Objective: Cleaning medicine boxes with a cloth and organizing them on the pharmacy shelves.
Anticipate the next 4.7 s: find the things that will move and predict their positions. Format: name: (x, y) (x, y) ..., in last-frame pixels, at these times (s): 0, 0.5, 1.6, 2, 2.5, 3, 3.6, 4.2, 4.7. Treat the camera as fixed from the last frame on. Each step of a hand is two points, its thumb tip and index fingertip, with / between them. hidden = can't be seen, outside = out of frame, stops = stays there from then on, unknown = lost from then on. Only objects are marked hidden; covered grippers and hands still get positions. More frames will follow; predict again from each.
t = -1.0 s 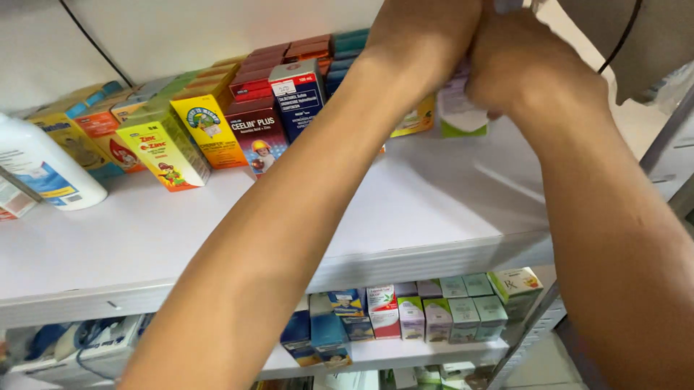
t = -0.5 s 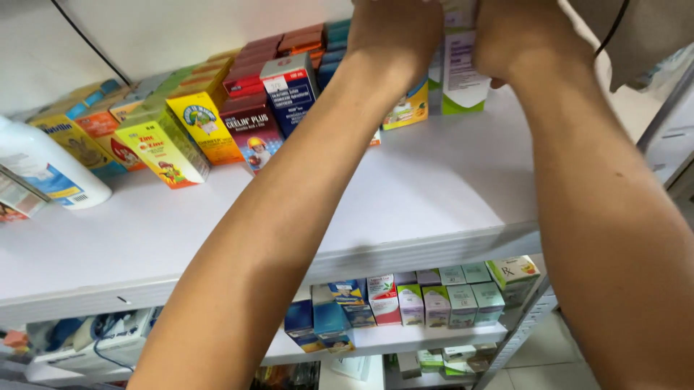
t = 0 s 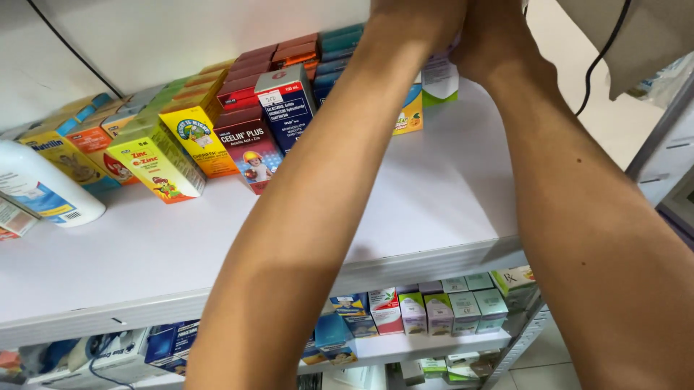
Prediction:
lilac and white cetirizine box with green base: hidden outside outside outside outside outside outside outside (285, 297)
right hand: (463, 52)/(460, 22) (425, 109)/(437, 71) outside outside outside outside outside outside (209, 293)/(240, 221)

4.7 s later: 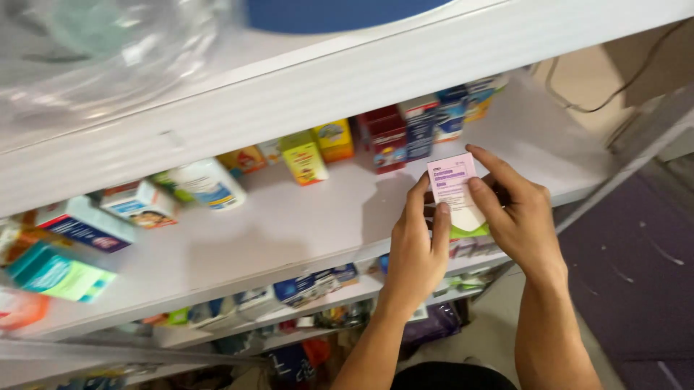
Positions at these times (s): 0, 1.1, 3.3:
lilac and white cetirizine box with green base: (458, 195) (522, 107) (477, 104)
left hand: (446, 204)/(433, 173) (530, 161)/(503, 137) (500, 173)/(493, 167)
right hand: (471, 183)/(473, 148) (535, 120)/(555, 80) (494, 133)/(506, 125)

